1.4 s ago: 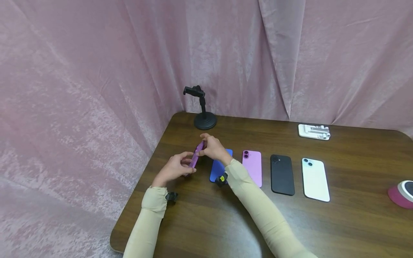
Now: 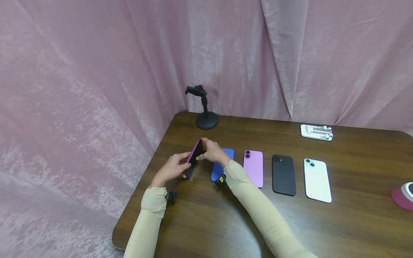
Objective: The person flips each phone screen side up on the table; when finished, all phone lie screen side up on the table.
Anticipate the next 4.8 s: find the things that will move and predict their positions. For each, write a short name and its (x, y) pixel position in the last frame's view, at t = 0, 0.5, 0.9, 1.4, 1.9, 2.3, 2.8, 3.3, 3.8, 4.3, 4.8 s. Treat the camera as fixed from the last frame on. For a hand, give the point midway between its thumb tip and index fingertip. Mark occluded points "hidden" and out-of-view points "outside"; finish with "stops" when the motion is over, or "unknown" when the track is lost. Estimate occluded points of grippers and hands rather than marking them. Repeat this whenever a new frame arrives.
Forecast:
left hand: (189, 158) (191, 158) (189, 159) (188, 162) (188, 167) (188, 166) (189, 166) (190, 164) (191, 158) (200, 158) (211, 162)
right hand: (197, 148) (199, 149) (200, 151) (201, 153) (202, 153) (202, 153) (202, 153) (202, 151) (204, 141) (215, 141) (224, 142)

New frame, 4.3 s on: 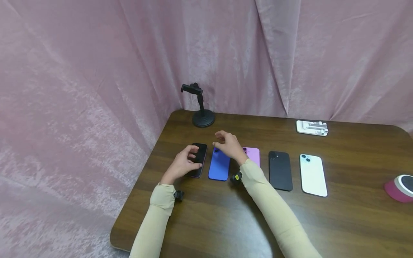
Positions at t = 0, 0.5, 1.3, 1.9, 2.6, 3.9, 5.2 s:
left hand: (197, 156) (208, 160) (213, 167) (213, 167) (213, 167) (219, 162) (214, 160)
right hand: (212, 139) (221, 140) (221, 150) (223, 150) (223, 150) (222, 144) (215, 146)

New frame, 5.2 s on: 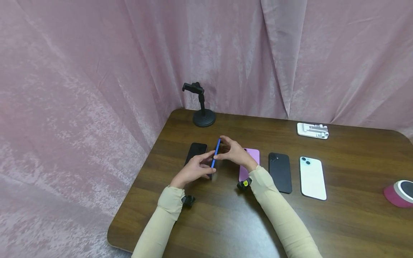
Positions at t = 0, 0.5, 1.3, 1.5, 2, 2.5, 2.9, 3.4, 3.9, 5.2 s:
left hand: (214, 160) (212, 160) (214, 160) (213, 161) (212, 163) (211, 165) (212, 169) (212, 167) (213, 169) (224, 158)
right hand: (215, 146) (215, 149) (219, 150) (220, 150) (220, 152) (220, 154) (220, 155) (220, 155) (219, 156) (231, 144)

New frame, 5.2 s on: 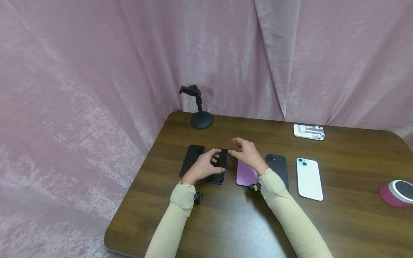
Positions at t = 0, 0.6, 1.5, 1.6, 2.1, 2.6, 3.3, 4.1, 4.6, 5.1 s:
pink smartphone: (247, 169) (247, 169) (248, 169) (248, 169) (248, 169) (248, 168) (248, 168) (247, 165) (245, 162) (240, 160)
left hand: (221, 159) (238, 161) (243, 171) (242, 171) (241, 172) (240, 170) (241, 176) (248, 167) (247, 162) (240, 163)
right hand: (228, 145) (242, 147) (246, 155) (247, 156) (247, 156) (247, 157) (247, 156) (248, 151) (244, 148) (238, 146)

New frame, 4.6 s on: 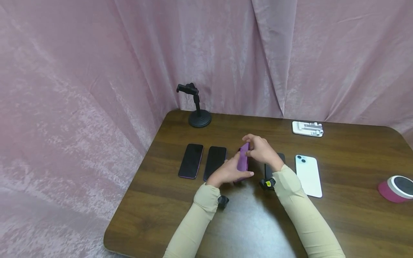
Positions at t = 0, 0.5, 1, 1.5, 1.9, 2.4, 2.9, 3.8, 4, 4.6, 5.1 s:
pink smartphone: (243, 160) (239, 159) (236, 161) (238, 160) (243, 162) (242, 164) (242, 166) (242, 168) stops
left hand: (245, 160) (239, 161) (238, 161) (237, 160) (236, 162) (236, 165) (237, 166) (236, 163) (236, 162) (236, 163) (248, 158)
right hand: (243, 146) (236, 145) (234, 151) (237, 149) (241, 152) (242, 154) (242, 155) (243, 156) (243, 157) (244, 154) (251, 150)

